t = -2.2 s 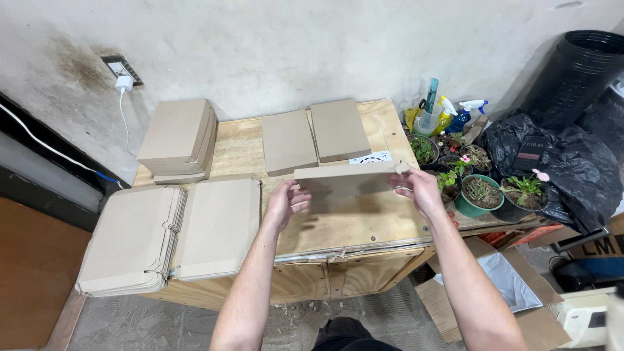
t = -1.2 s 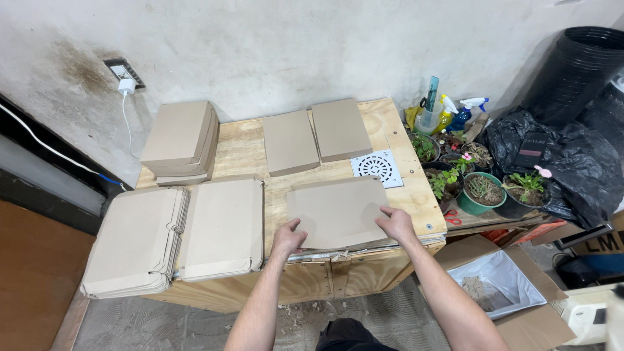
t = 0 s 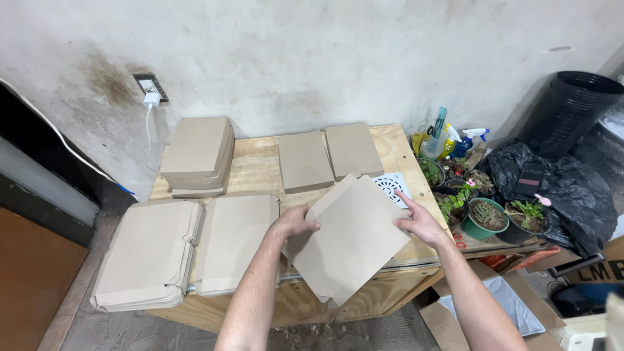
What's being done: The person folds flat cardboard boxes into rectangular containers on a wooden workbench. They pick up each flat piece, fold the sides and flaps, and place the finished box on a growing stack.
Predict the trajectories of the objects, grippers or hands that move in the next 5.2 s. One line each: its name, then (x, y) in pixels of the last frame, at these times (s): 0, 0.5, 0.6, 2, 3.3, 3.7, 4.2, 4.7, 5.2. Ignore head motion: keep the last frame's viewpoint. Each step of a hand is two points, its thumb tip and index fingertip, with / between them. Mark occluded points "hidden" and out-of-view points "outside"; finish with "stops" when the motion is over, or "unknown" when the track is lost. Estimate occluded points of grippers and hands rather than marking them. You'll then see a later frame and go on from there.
flat die-cut cardboard sheet: (348, 237) (275, 221) (267, 226) (244, 238) stops
left hand: (318, 226)/(313, 211) (248, 228)/(244, 224) (238, 232)/(232, 228) (218, 248)/(204, 239) (291, 229)/(294, 228) (333, 197)/(333, 194) (351, 176)/(338, 168) (345, 169)/(337, 176) (351, 166)/(337, 175)
right hand: (395, 223)/(394, 190) (300, 228)/(306, 220) (291, 230)/(297, 224) (269, 246)/(283, 240) (310, 238)/(311, 233) (370, 196)/(371, 194) (380, 165)/(390, 162) (381, 159)/(387, 165) (383, 160)/(389, 164)

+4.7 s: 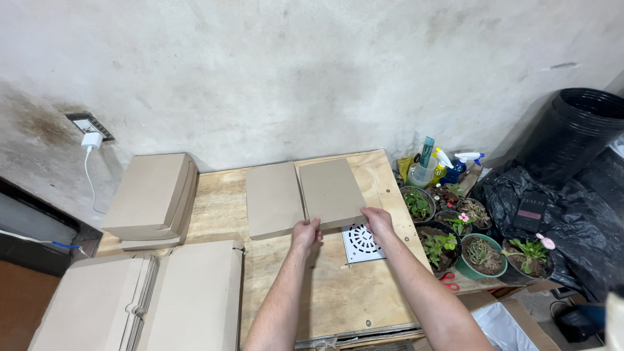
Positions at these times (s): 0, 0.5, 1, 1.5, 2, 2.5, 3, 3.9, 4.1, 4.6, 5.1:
cardboard box lid: (331, 192) (334, 189) (335, 179) (347, 179) (341, 224) (332, 281) (335, 313) (358, 310) stops
left hand: (319, 217)/(312, 222) (325, 215)/(311, 222) (322, 208)/(308, 210) (307, 214)/(301, 202) (298, 246)/(294, 241) (290, 275)/(282, 258) (305, 281)/(293, 260) (373, 294)/(378, 262) stops
right hand: (359, 206)/(368, 209) (359, 210)/(367, 213) (360, 201)/(366, 202) (377, 204)/(374, 196) (387, 226)/(373, 233) (388, 277)/(386, 263) (397, 263)/(384, 255) stops

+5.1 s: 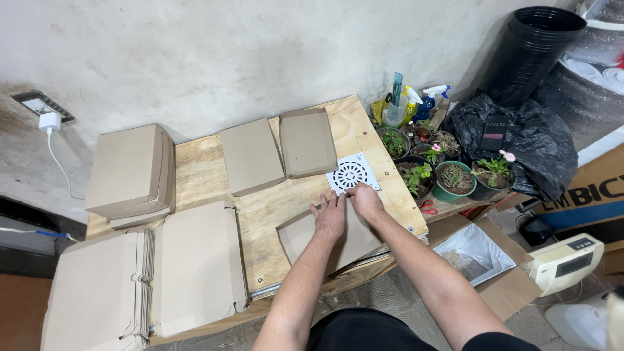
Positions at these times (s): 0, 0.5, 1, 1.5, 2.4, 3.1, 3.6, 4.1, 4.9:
cardboard box lid: (331, 237) (330, 238) (329, 240) (332, 238) (330, 254) (338, 261) (338, 261) (329, 245) (335, 256)
left hand: (335, 219)/(343, 195) (337, 217)/(344, 199) (336, 219)/(347, 199) (337, 223)/(344, 197) (311, 207)/(314, 205) (330, 215)/(342, 208) (327, 214)/(338, 209) (300, 210)/(296, 198) (325, 219)/(337, 210)
right hand: (354, 196)/(347, 192) (356, 195)/(349, 193) (352, 200)/(349, 197) (352, 202)/(346, 190) (348, 208)/(353, 210) (342, 205)/(342, 201) (351, 201)/(346, 199) (351, 203)/(351, 205) (339, 207)/(341, 209)

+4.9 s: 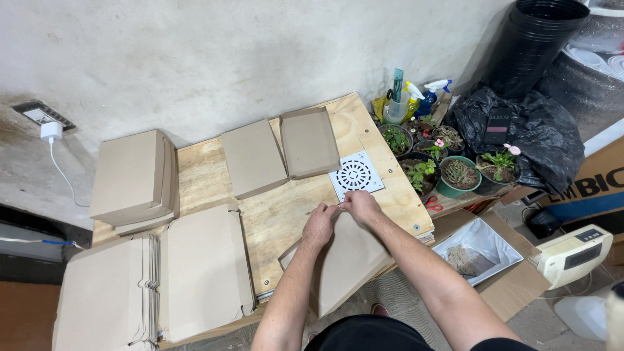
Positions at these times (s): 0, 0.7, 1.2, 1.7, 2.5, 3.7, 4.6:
cardboard box lid: (339, 256) (340, 258) (338, 241) (361, 255) (351, 248) (305, 218) (306, 229)
left hand: (328, 220)/(340, 211) (332, 220)/(333, 214) (292, 225)/(287, 222) (314, 228)/(316, 222) (298, 224)/(301, 218) (269, 252)/(282, 246) (289, 249)/(299, 220)
right hand: (342, 208)/(344, 209) (350, 216)/(339, 206) (362, 206)/(363, 207) (339, 216)/(343, 215) (343, 214)/(348, 211) (364, 230)/(351, 227) (345, 244)/(337, 221)

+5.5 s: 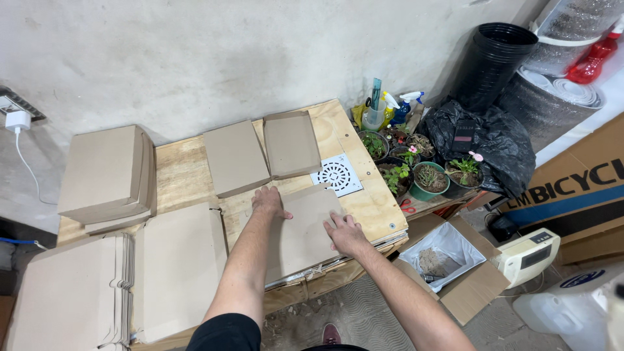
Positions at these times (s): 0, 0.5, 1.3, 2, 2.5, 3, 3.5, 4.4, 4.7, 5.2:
cardboard box lid: (299, 231) (289, 232) (292, 231) (291, 229) (292, 231) (294, 233) (297, 234) (304, 227) (309, 222) (244, 218)
left hand: (292, 217)/(274, 194) (288, 216)/(274, 193) (289, 215)/(275, 193) (287, 214)/(275, 192) (290, 213)/(278, 195) (275, 220)/(262, 199) (275, 220)/(263, 205) (277, 220)/(265, 204) (276, 213)/(272, 207) (211, 239)/(211, 230)
right hand: (332, 248)/(325, 224) (333, 248)/(325, 224) (334, 247)/(326, 223) (334, 246)/(326, 222) (335, 247)/(327, 223) (336, 247)/(328, 223) (339, 246)/(329, 223) (345, 223)/(351, 215) (356, 209)/(359, 200) (279, 222)/(282, 219)

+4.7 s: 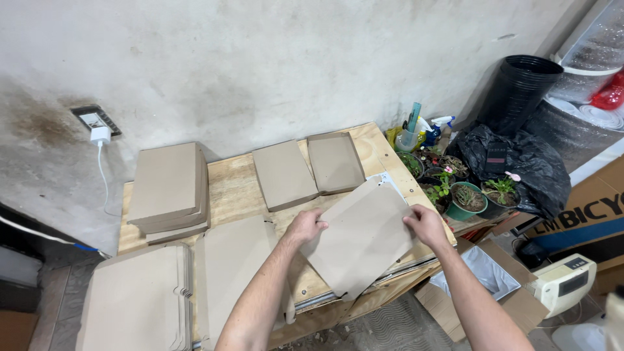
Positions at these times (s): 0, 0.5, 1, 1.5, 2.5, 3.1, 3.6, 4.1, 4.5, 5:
cardboard box lid: (357, 236) (296, 231) (243, 272) (235, 279) (240, 278) stops
left hand: (327, 226)/(321, 221) (265, 251)/(263, 242) (205, 296)/(198, 294) (200, 305)/(194, 294) (227, 296)/(213, 282) (301, 259)/(296, 246) (340, 257)/(322, 243) (341, 259)/(323, 244) (340, 260)/(322, 245) (337, 255)/(321, 241)
right hand: (401, 224)/(403, 216) (330, 235)/(331, 232) (280, 268)/(285, 266) (270, 281)/(281, 270) (274, 281)/(278, 263) (309, 281)/(305, 273) (386, 247)/(389, 227) (386, 246)/(389, 224) (371, 232)/(374, 217) (361, 204)/(361, 195)

